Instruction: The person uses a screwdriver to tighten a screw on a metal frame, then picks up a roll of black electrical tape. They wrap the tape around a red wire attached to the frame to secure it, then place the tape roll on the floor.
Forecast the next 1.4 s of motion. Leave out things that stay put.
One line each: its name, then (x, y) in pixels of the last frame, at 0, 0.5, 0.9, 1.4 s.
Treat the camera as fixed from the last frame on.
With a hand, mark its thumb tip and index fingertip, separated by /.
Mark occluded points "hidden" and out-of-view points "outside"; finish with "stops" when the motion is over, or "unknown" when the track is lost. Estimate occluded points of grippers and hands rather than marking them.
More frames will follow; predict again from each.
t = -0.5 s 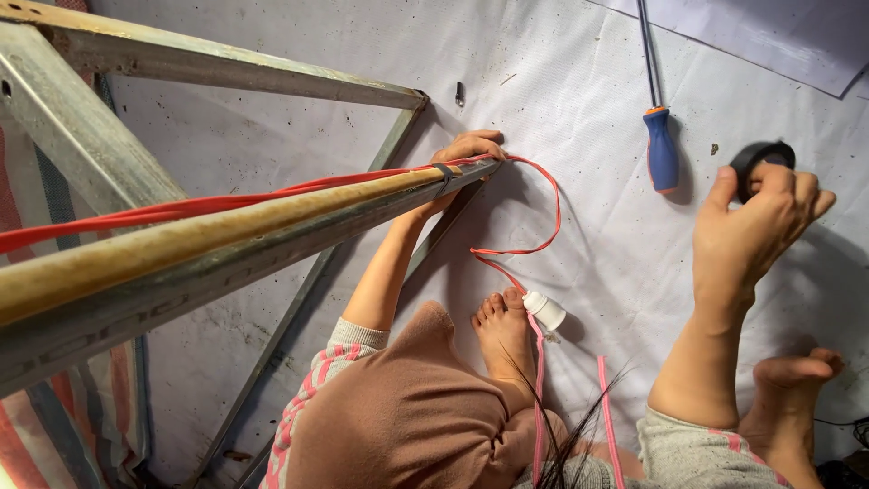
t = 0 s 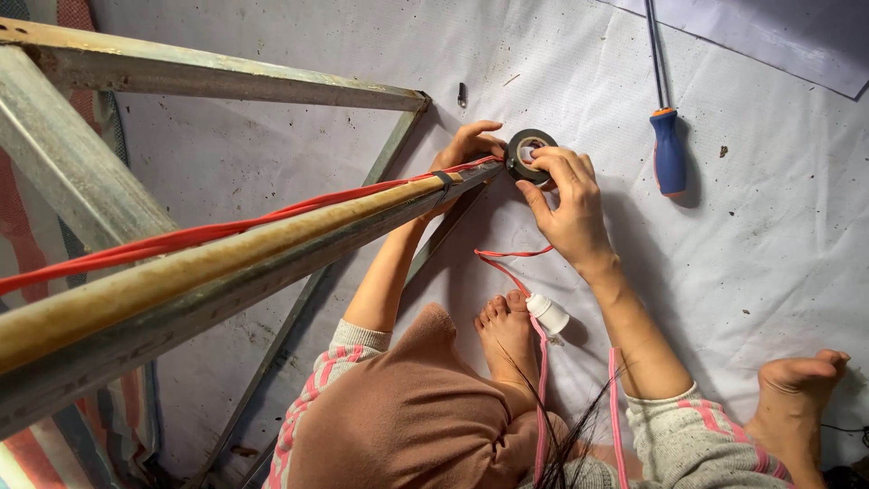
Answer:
roll of black electrical tape: (532, 156) (525, 139) (564, 141) (545, 193)
left hand: (494, 174)/(498, 119) (463, 141)/(493, 130) (474, 175)/(473, 168) (514, 219)/(534, 204)
right hand: (516, 180)/(529, 167) (511, 161)/(521, 153) (555, 165)/(559, 154) (546, 214)/(540, 208)

